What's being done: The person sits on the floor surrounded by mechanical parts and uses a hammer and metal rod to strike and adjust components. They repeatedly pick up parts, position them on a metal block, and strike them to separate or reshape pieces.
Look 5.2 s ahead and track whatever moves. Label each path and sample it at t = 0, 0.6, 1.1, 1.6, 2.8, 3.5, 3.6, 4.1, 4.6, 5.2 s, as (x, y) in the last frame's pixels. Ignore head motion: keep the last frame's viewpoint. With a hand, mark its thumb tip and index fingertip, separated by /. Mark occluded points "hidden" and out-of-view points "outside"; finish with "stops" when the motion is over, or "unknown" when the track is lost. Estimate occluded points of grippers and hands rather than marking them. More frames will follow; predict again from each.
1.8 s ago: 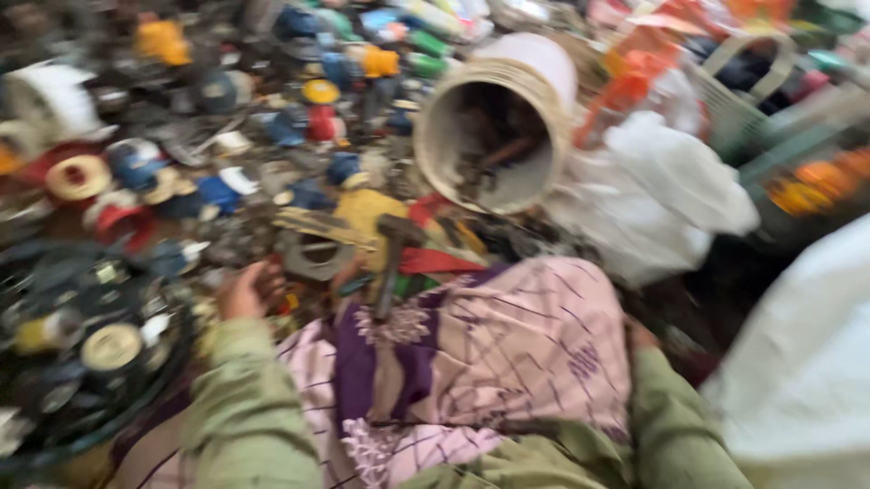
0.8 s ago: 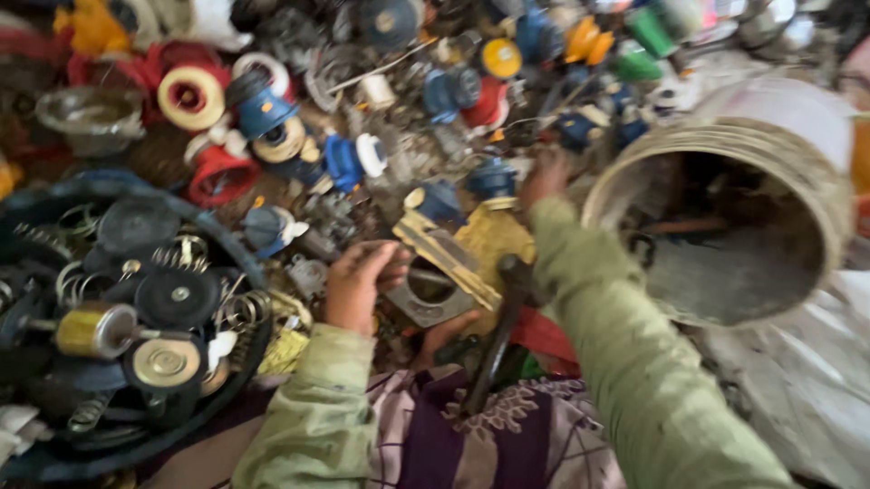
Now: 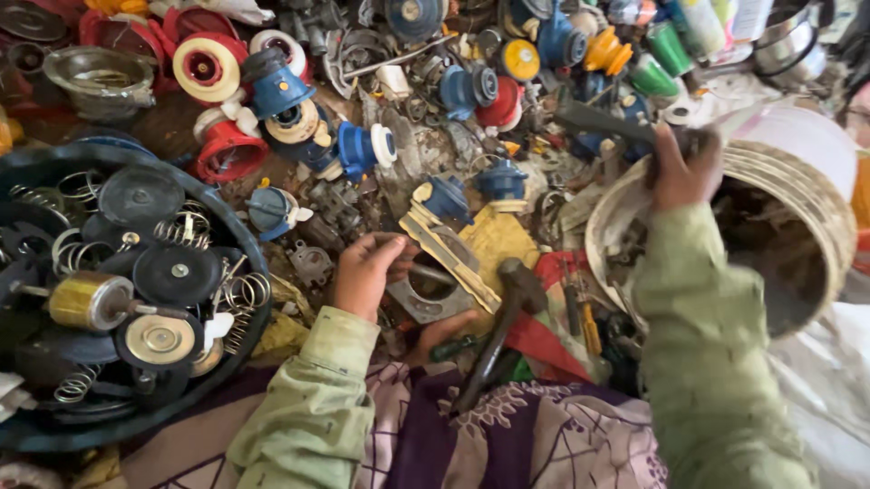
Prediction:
cream plastic handle with metal strip: (450, 257) (450, 257) (450, 257) (450, 257) (450, 257) (450, 257) (450, 257) (450, 257) (450, 257) (472, 260)
grey metal bracket: (618, 128) (539, 275) (496, 276) outside hidden hidden hidden hidden hidden hidden
blue gas regulator with cream ring: (502, 185) (502, 185) (502, 185) (502, 185) (502, 185) (506, 226) (509, 226) (521, 226) (406, 268) (340, 222)
left hand: (396, 240)/(403, 241) (407, 258)/(416, 254) (435, 286)/(444, 280) (374, 241)/(383, 237) (382, 236)/(388, 232) (395, 239)/(400, 237) (396, 239)/(401, 236) (400, 236)/(406, 235) (366, 230)/(409, 224) (340, 215)/(344, 201)
right hand: (650, 138)/(674, 130) (577, 315)/(590, 286) (545, 307)/(540, 284) outside (546, 241)/(559, 219) (489, 246)/(527, 215) (492, 246)/(539, 218) (508, 233)/(545, 214) (493, 271)/(516, 227) (509, 286)/(499, 271)

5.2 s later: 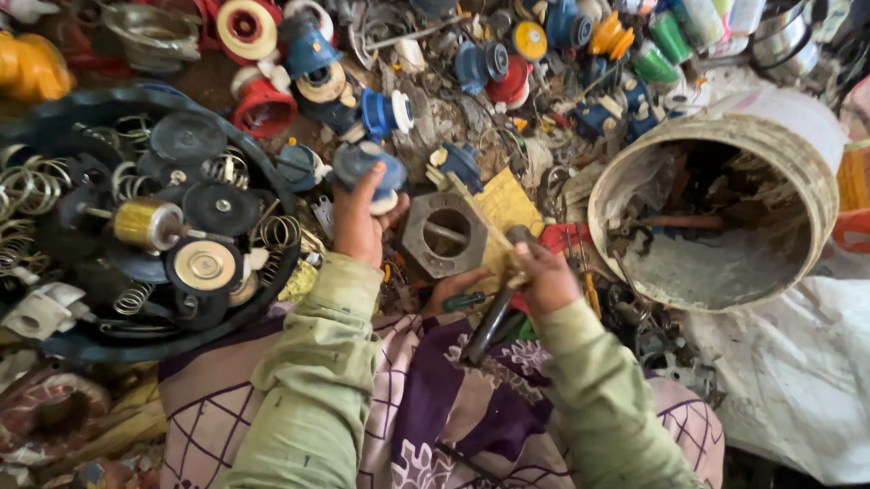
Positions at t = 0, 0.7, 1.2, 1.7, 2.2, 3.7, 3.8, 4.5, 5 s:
cream plastic handle with metal strip: (485, 224) (466, 278) (450, 266) (457, 265) (438, 263) (482, 250) (489, 242) (467, 251) (459, 240)
blue gas regulator with cream ring: (368, 175) (337, 136) stops
left hand: (368, 170)/(370, 161) (419, 208)/(441, 201) (399, 204)/(414, 189) (404, 207)/(428, 193) (383, 187)/(420, 186) (372, 189)/(391, 191) (378, 195)/(391, 197) (382, 202)/(392, 205) (379, 200)/(394, 208)
right hand: (519, 249)/(509, 237) (508, 290)/(473, 301) (525, 279)/(465, 283) (530, 279)/(470, 283) (518, 295)/(475, 300) (508, 276)/(493, 299) (510, 274)/(492, 298) (501, 270)/(490, 295) (495, 269)/(486, 289)

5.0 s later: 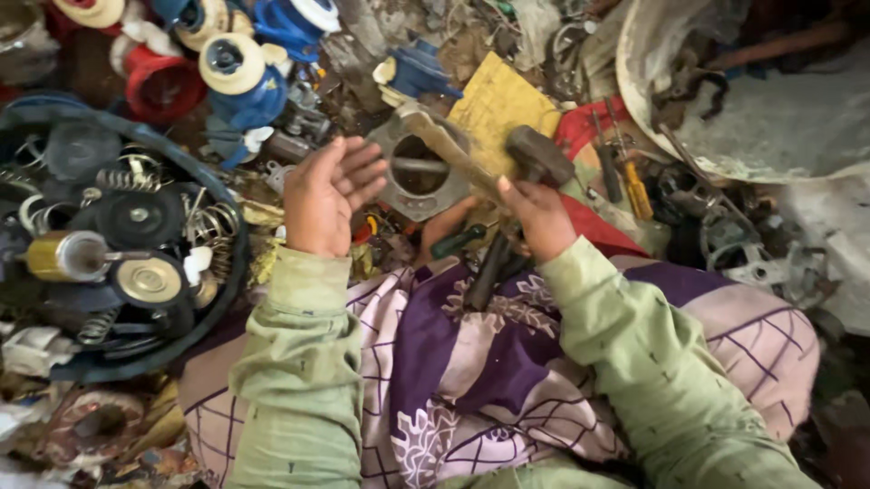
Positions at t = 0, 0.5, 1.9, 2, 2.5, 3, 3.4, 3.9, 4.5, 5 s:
cream plastic handle with metal strip: (455, 158) (426, 175) (489, 211) (505, 221) (485, 202) (466, 184) (451, 169) (451, 167) (465, 157) (476, 143)
left hand: (333, 141)/(358, 144) (318, 127)/(378, 123) (430, 190)/(482, 159) (462, 213)/(497, 174) (485, 224)/(510, 185) (469, 214)/(503, 168) (319, 145)/(378, 94) (332, 142)/(381, 94) (343, 139)/(378, 92) (319, 138)/(346, 127)
right hand: (504, 182)/(500, 207) (484, 214)/(493, 171) (501, 209)/(512, 161) (501, 210)/(511, 163) (505, 210)/(508, 160) (506, 211)/(511, 162) (513, 189)/(489, 209) (518, 185)/(493, 208) (524, 181)/(504, 193) (524, 163)/(524, 153)

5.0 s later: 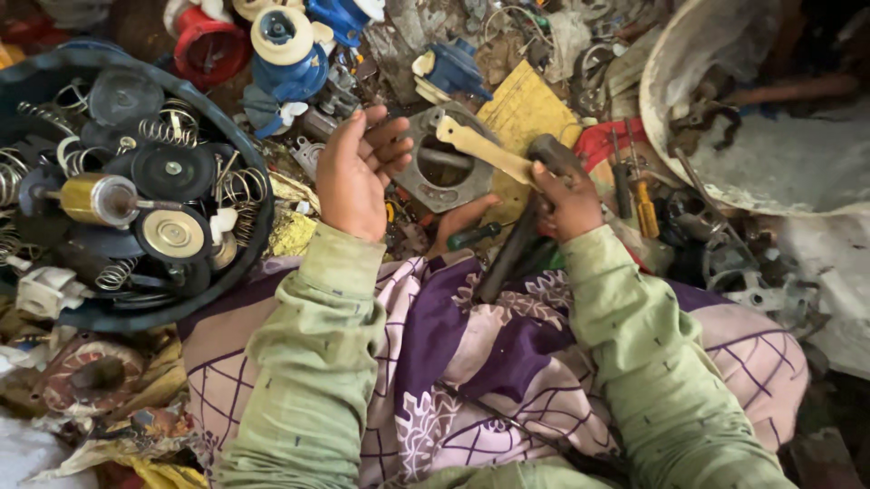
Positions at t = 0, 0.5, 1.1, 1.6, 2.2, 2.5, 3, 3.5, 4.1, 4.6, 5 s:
cream plastic handle with metal strip: (489, 152) (544, 143) (684, 213) (813, 277) (813, 277) hidden hidden hidden hidden hidden hidden
left hand: (351, 121)/(377, 115) (341, 130)/(353, 130) (337, 145)/(349, 143) (338, 137)/(351, 134) (371, 99)/(386, 104) (367, 98)/(383, 102) (368, 99)/(386, 104) (371, 98)/(388, 102) (390, 109)/(407, 116) stops
right hand: (538, 173)/(538, 165) (590, 170)/(591, 182) (832, 324)/(833, 337) (740, 248)/(805, 230) (578, 99)/(598, 77) (585, 46)/(604, 38) (601, 55)/(635, 27) outside (606, 11)/outside (601, 35)/(621, 15) outside

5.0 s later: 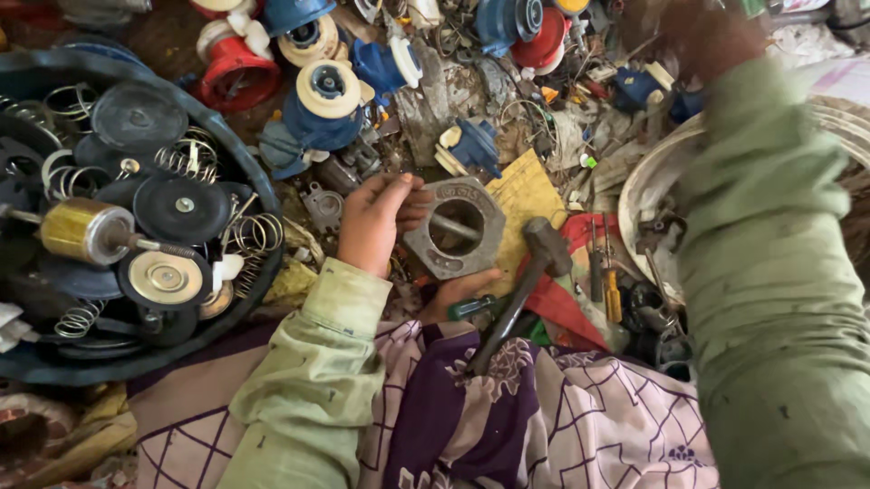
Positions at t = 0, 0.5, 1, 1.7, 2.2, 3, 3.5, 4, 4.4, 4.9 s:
left hand: (403, 177)/(417, 185) (417, 184)/(431, 192) (419, 181)/(431, 191) (419, 182)/(432, 192) (418, 185)/(429, 194) (421, 186)/(433, 195) (425, 183)/(436, 194) (423, 186)/(435, 195) (427, 185)/(437, 195) (430, 183)/(442, 194)
right hand: (621, 71)/(637, 49) (541, 95)/(557, 80) (605, 95)/(614, 91) (526, 97)/(534, 74) (606, 123)/(634, 112) (558, 106)/(554, 97) (595, 58)/(597, 59) (623, 40)/(632, 17) (541, 69)/(555, 73) (527, 65)/(541, 70)

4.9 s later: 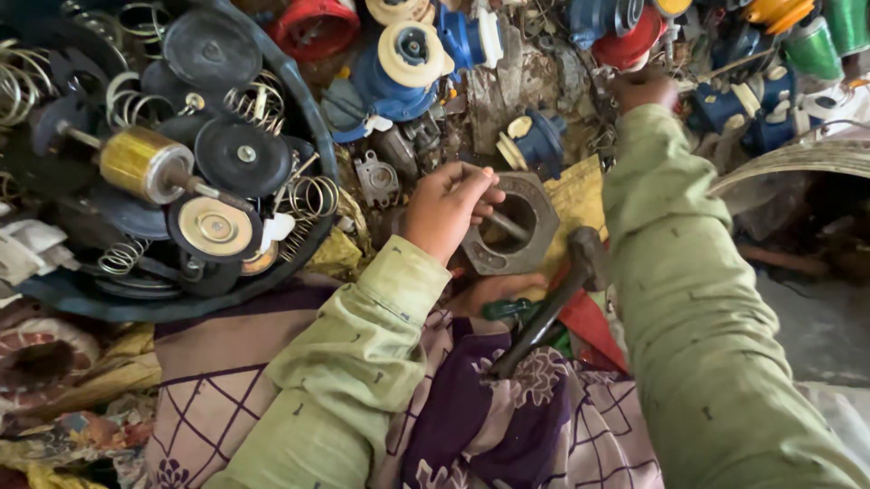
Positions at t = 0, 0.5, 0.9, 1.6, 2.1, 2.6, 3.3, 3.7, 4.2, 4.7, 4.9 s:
dark blue gas regulator with cream knob: (531, 143) (531, 143) (531, 143) (673, 163) (520, 205) (515, 221) stops
left hand: (485, 171)/(493, 184) (485, 171)/(492, 184) (487, 170)/(493, 183) (499, 162)/(497, 166) (495, 201)/(485, 172) (383, 397)/(384, 363) (175, 392)/(100, 383) (160, 397)/(71, 388) (201, 359)/(136, 346) (123, 414)/(63, 406) (130, 414)/(71, 409)
right hand: (599, 62)/(611, 71) (621, 112)/(643, 108) (578, 38)/(598, 34) (635, 174)/(704, 124) (543, 241)/(572, 209) (489, 342)/(495, 317) (536, 313)/(555, 307) (531, 351)/(553, 344) (486, 363)/(503, 353) (458, 321)/(466, 309) (507, 290)/(510, 276)

